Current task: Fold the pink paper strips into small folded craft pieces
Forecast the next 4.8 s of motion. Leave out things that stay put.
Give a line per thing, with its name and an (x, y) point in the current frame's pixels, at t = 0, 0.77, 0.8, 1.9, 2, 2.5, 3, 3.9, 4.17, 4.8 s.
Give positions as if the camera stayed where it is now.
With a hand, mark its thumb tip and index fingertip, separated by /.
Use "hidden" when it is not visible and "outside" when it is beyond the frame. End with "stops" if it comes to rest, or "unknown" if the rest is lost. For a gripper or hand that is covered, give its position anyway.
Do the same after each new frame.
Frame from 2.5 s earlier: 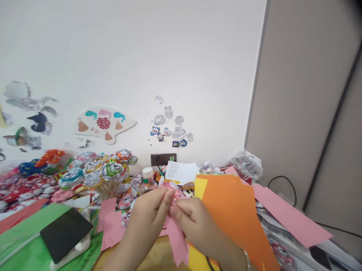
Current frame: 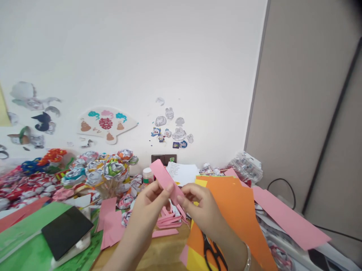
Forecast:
pink paper strip: (167, 182) (169, 185) (169, 183) (178, 186) (179, 185) (182, 184) (184, 186) (180, 187) stops
left hand: (175, 185)/(172, 195) (179, 192)/(178, 202) (180, 193)/(178, 205) (180, 194)/(174, 210) (181, 196)/(176, 212) (192, 206)/(188, 211) (189, 211)/(189, 215) (194, 207)/(187, 189) (194, 204)/(186, 187) (194, 204)/(188, 196)
right hand: (177, 197)/(177, 204) (181, 197)/(183, 206) (181, 197)/(183, 207) (184, 205)/(179, 209) (184, 202)/(183, 208) (186, 197)/(185, 200) (187, 200)/(187, 204) (187, 198)/(185, 184) (186, 196)/(184, 182) (189, 192)/(185, 177)

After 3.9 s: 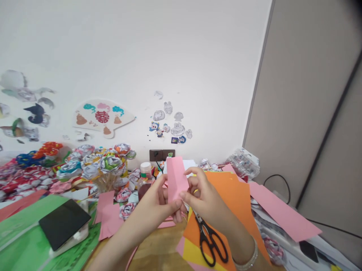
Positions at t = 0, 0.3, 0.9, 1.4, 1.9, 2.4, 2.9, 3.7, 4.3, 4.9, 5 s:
pink paper strip: (177, 181) (177, 181) (174, 181) (169, 196) (178, 210) (178, 202) (181, 215) (183, 204) (184, 203) (190, 209) (190, 208)
left hand: (191, 201)/(183, 183) (190, 198)/(183, 181) (191, 198)/(184, 191) (172, 184)/(168, 169) (170, 198)/(175, 203) (180, 196)/(181, 195) (175, 186)/(170, 199) (176, 186)/(175, 197) (177, 187)/(177, 196) (181, 190)/(181, 197) (181, 189)/(182, 197)
right hand: (183, 193)/(182, 178) (182, 190)/(181, 176) (185, 186)/(182, 171) (183, 201)/(175, 177) (181, 192)/(174, 178) (182, 187)/(180, 195) (181, 188)/(171, 184) (184, 189)/(170, 183) (181, 186)/(174, 188) (185, 187)/(181, 195) (185, 187)/(182, 196)

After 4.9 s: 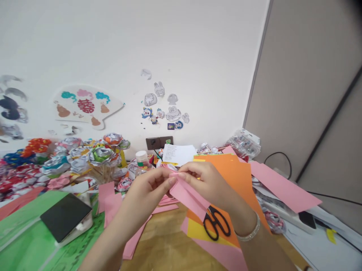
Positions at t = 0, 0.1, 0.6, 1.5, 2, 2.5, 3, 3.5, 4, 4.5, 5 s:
pink paper strip: (188, 196) (188, 195) (186, 198) (179, 193) (167, 171) (169, 163) (171, 163) (173, 166) (170, 183) (174, 185) (176, 188)
left hand: (177, 178)/(178, 184) (177, 176)/(179, 184) (177, 178)/(176, 185) (171, 173)/(172, 176) (171, 173)/(171, 181) (174, 176)/(175, 174) (180, 178)/(177, 178) (180, 180)/(180, 176) (164, 176)/(165, 184) (168, 169)/(169, 177) (171, 172)/(172, 179)
right hand: (181, 174)/(177, 182) (181, 174)/(179, 183) (180, 174)/(181, 185) (180, 174)/(184, 185) (183, 180)/(173, 185) (178, 177)/(178, 180) (178, 175)/(177, 174) (184, 169)/(180, 161) (178, 177)/(173, 182) (179, 172)/(169, 170) (175, 175)/(170, 175)

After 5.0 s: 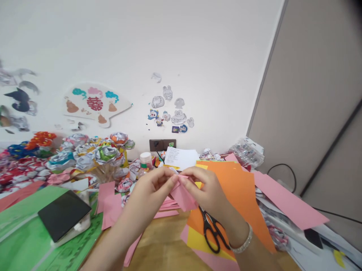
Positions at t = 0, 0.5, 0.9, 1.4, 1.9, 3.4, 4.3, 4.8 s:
pink paper strip: (183, 194) (183, 194) (184, 193) (185, 197) (176, 174) (181, 181) stops
left hand: (179, 177)/(179, 184) (179, 176)/(181, 183) (180, 177)/(181, 182) (181, 177)/(180, 182) (167, 165)/(165, 167) (168, 171)/(170, 169) (176, 176)/(177, 176) (178, 176)/(178, 181)
right hand: (183, 180)/(178, 179) (182, 177)/(181, 183) (184, 177)/(185, 186) (185, 176)/(190, 187) (192, 168)/(189, 172) (195, 174)/(186, 168) (190, 174)/(185, 177) (189, 176)/(186, 178)

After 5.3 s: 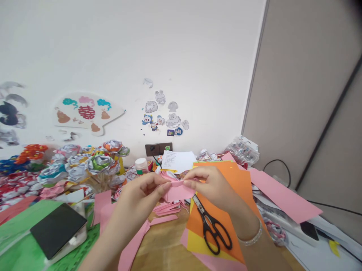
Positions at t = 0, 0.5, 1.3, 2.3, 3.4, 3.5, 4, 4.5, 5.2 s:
pink paper strip: (179, 190) (179, 195) (178, 200) (179, 180) (178, 177) (178, 177) (177, 176) (179, 172) (178, 171)
left hand: (171, 185)/(168, 193) (177, 188)/(176, 194) (168, 195)/(175, 179) (159, 189)/(164, 185) (164, 194)/(164, 190) (165, 195)/(165, 190) (168, 191)/(162, 176) (163, 188)/(161, 190) (169, 176)/(152, 173)
right hand: (185, 183)/(182, 186) (183, 187)/(175, 184) (191, 186)/(176, 179) (197, 168)/(191, 165) (197, 179)/(194, 181) (197, 180)/(195, 183) (196, 180)/(195, 184) (197, 177)/(198, 180) (196, 171)/(202, 165)

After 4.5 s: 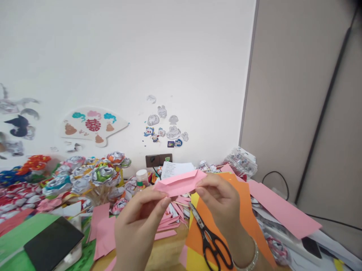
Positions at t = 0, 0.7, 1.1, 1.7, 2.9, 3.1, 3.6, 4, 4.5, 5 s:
pink paper strip: (180, 184) (179, 183) (179, 191) (183, 196) (181, 195) (181, 193) (178, 193) (175, 193) stops
left hand: (165, 199)/(163, 201) (171, 187)/(156, 184) (182, 199)/(180, 194) (189, 205)/(185, 211) (182, 201)/(183, 190) (181, 200)/(181, 188) (171, 192)/(175, 188) (173, 192)/(172, 183) (169, 191)/(167, 195) (166, 190)/(164, 199)
right hand: (196, 188)/(197, 191) (195, 183)/(200, 177) (188, 192)/(190, 172) (191, 194)/(187, 170) (190, 187)/(185, 187) (190, 187)/(186, 187) (187, 192)/(182, 190) (186, 191)/(182, 193) (185, 191)/(182, 187) (185, 191)/(182, 189)

